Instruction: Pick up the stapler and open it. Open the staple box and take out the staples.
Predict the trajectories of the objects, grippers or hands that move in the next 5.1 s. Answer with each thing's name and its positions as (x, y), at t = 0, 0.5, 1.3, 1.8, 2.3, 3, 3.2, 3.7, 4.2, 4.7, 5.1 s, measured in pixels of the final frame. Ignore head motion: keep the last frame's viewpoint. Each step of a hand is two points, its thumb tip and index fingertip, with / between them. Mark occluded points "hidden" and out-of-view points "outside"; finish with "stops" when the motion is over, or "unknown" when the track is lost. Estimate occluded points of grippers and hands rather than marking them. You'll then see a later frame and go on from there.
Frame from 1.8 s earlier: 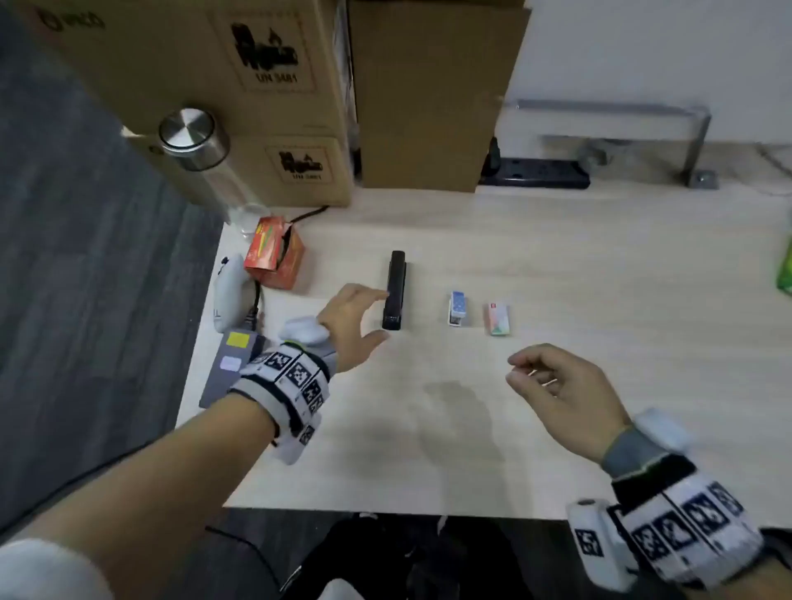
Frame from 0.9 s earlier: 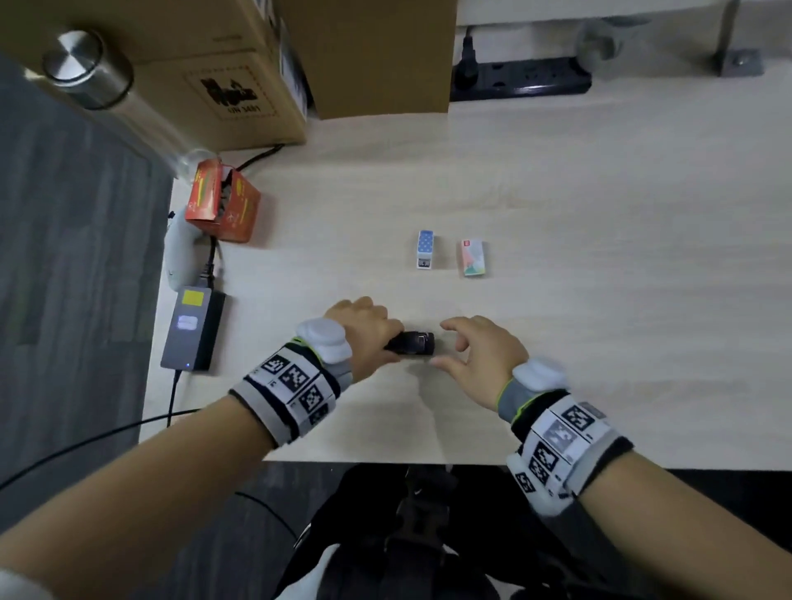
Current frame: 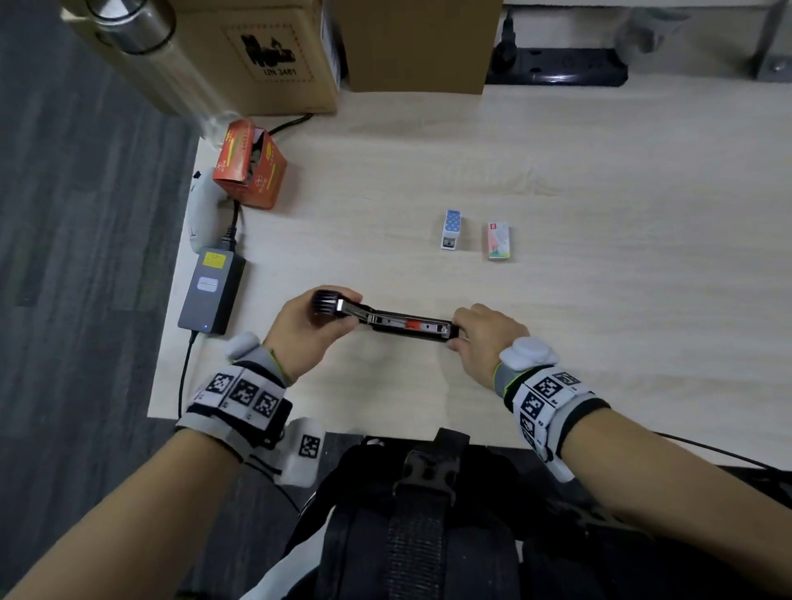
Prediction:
black stapler: (386, 320) (389, 315) (401, 315) (399, 301) stops
pastel staple box: (497, 240) (497, 240) (497, 235) (473, 323) (424, 344) (409, 343) (410, 341) (420, 343) stops
left hand: (355, 320)/(356, 301) (338, 313)/(323, 303) (391, 322)/(393, 306) (416, 330)/(411, 279) (421, 357)/(407, 330) (395, 348)/(383, 352) (394, 357)/(378, 334) (410, 367)/(409, 327) (406, 355)/(408, 333) (407, 354)/(409, 331) (416, 356)/(414, 318)
right hand: (450, 338)/(459, 333) (467, 332)/(473, 326) (479, 243)/(517, 236) (474, 340)/(477, 320) (427, 365)/(432, 333) (430, 365)/(436, 345) (431, 363)/(437, 342) (435, 360)/(440, 338) (440, 359)/(448, 337) (435, 349)/(436, 340) (448, 331)/(452, 335)

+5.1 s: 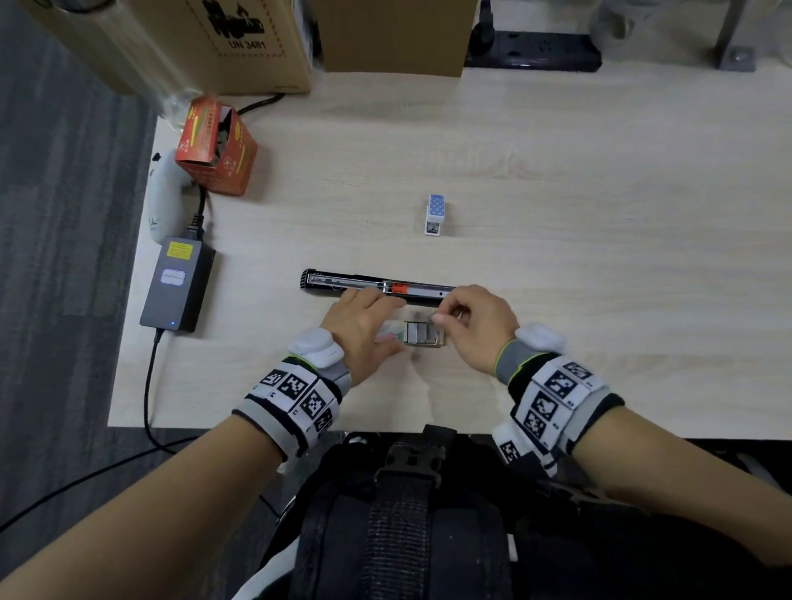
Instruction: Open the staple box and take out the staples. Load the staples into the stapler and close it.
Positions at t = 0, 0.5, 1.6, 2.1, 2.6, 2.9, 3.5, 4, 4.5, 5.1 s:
strip of staples: hidden hidden hidden hidden hidden hidden (426, 292) (448, 273) (432, 289) (425, 280)
left hand: (403, 345)/(400, 305) (426, 295)/(429, 309) (389, 295)/(390, 279) (398, 299)/(392, 274) (410, 352)/(407, 324) (411, 349)/(409, 323) (417, 293)/(421, 289) (410, 276)/(405, 259) (402, 294)/(405, 282) (397, 285)/(400, 270)
right hand: (436, 318)/(440, 321) (431, 304)/(427, 290) (417, 299)/(418, 279) (437, 302)/(437, 301) (423, 331)/(428, 335) (429, 330)/(432, 337) (442, 289)/(437, 276) (449, 280)/(446, 273) (438, 294)/(433, 284) (435, 291)/(437, 284)

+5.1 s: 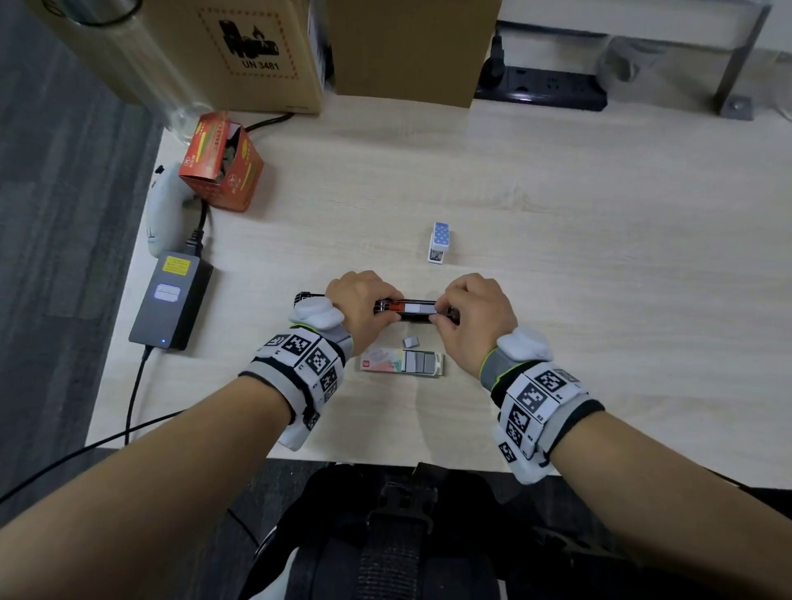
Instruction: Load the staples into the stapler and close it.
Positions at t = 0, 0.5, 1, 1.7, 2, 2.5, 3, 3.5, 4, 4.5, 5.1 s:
black stapler: (384, 307) (381, 306) (379, 306) (379, 306) (379, 306) (379, 306) (386, 305) (385, 305) (386, 306) (385, 307) (429, 307)
left hand: (399, 313)/(403, 297) (402, 317)/(400, 299) (405, 378)/(400, 350) (403, 331)/(408, 332) (413, 316)/(416, 302) (434, 306)/(430, 294) (421, 311)/(425, 302) (422, 310)/(425, 304) (419, 313)/(424, 305) (358, 322)/(359, 281) (415, 308)/(415, 280)
right hand: (436, 321)/(439, 314) (427, 339)/(421, 339) (424, 344)/(420, 347) (418, 337)/(419, 334) (421, 329)/(419, 328) (442, 317)/(442, 311) (453, 313)/(453, 308) (449, 311)/(448, 307) (450, 326)/(452, 317) (454, 324)/(456, 304) (458, 324)/(454, 311)

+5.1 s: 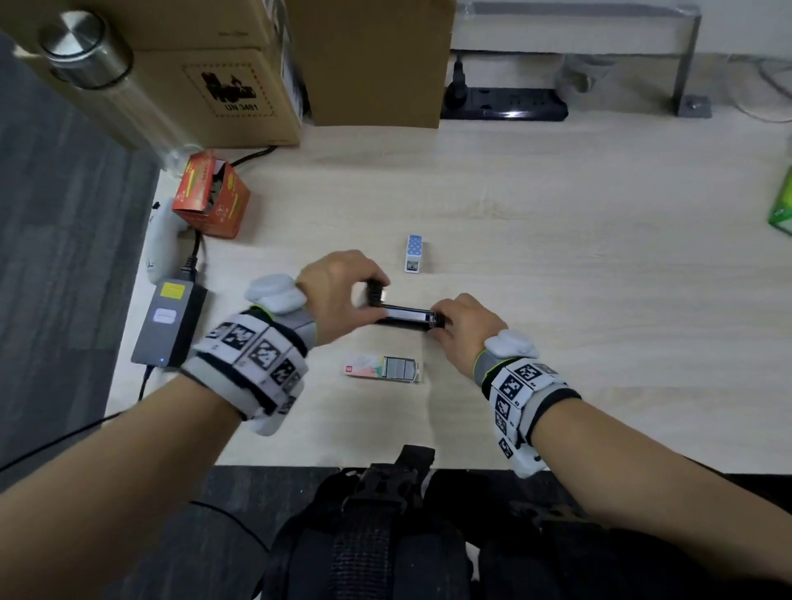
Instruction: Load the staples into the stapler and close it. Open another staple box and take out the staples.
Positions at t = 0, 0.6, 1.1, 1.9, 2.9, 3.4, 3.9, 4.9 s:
black stapler: (400, 313) (417, 320) (412, 318) (341, 263) (343, 247) stops
small blue and white stapler: (413, 254) (413, 254) (413, 254) (413, 254) (413, 254) (418, 270) (402, 317) (389, 326)
left hand: (385, 314)/(385, 288) (431, 327)/(433, 310) (406, 325)/(418, 294) (328, 237)/(344, 244) (379, 242)/(412, 219) (420, 270)/(415, 260) (412, 324)/(403, 312) (380, 395)/(384, 359)
right hand: (435, 329)/(431, 316) (450, 325)/(448, 313) (456, 329)/(461, 316) (447, 332)/(467, 329) (446, 332)/(467, 329) (449, 331)/(467, 327) (411, 320)/(407, 319) (400, 368)/(395, 364)

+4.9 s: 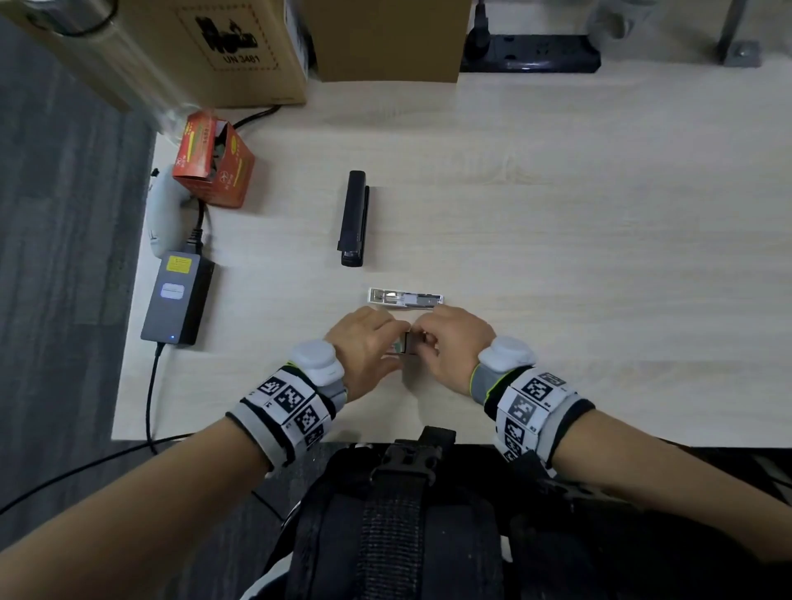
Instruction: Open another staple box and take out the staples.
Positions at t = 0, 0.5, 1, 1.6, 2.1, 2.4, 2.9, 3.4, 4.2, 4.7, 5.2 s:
left hand: (399, 370)/(402, 333) (402, 349)/(408, 307) (422, 312)/(421, 289) (414, 280)/(412, 270) (388, 308)/(386, 271) (384, 301)/(387, 287) stops
right hand: (420, 343)/(414, 338) (415, 342)/(412, 336) (429, 298)/(436, 303) (428, 291)/(430, 285) (422, 297)/(426, 293) (425, 299)/(427, 296) (428, 305)/(430, 285) (430, 315)/(421, 305) (446, 320)/(417, 306) (443, 308)/(411, 292) (448, 307)/(415, 296)

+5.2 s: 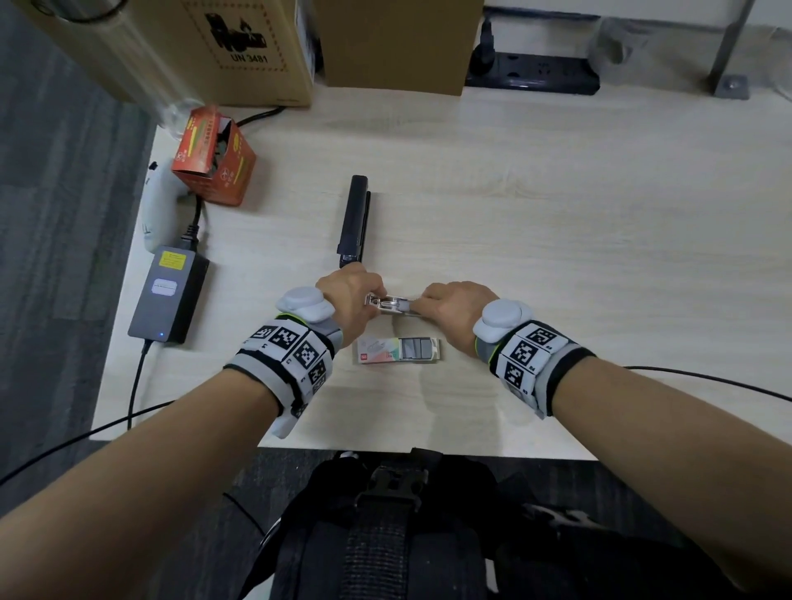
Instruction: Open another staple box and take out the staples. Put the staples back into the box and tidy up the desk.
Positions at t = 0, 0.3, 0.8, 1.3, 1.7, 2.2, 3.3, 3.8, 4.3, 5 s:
small blue and white stapler: (394, 304) (395, 304) (406, 302) (422, 304) (425, 306) (430, 291) (427, 230) stops
pastel staple box: (397, 349) (397, 349) (397, 349) (397, 349) (397, 349) (397, 349) (397, 349) (420, 340) (423, 322) (422, 330)
left hand: (379, 307)/(382, 297) (379, 307)/(382, 297) (393, 306)/(397, 283) (429, 309)/(431, 299) (430, 307)/(427, 301) (427, 287)/(435, 279) (408, 367)/(402, 319) (409, 359)/(413, 335) (417, 341)/(419, 315) (425, 345)/(429, 318)
right hand: (445, 316)/(412, 304) (439, 317)/(415, 305) (434, 309)/(433, 305) (447, 307)/(438, 303) (452, 313)/(448, 310) (455, 317)/(456, 317) (447, 321)/(452, 318) (436, 335)/(441, 329) (460, 312)/(445, 328) (440, 321)/(434, 335)

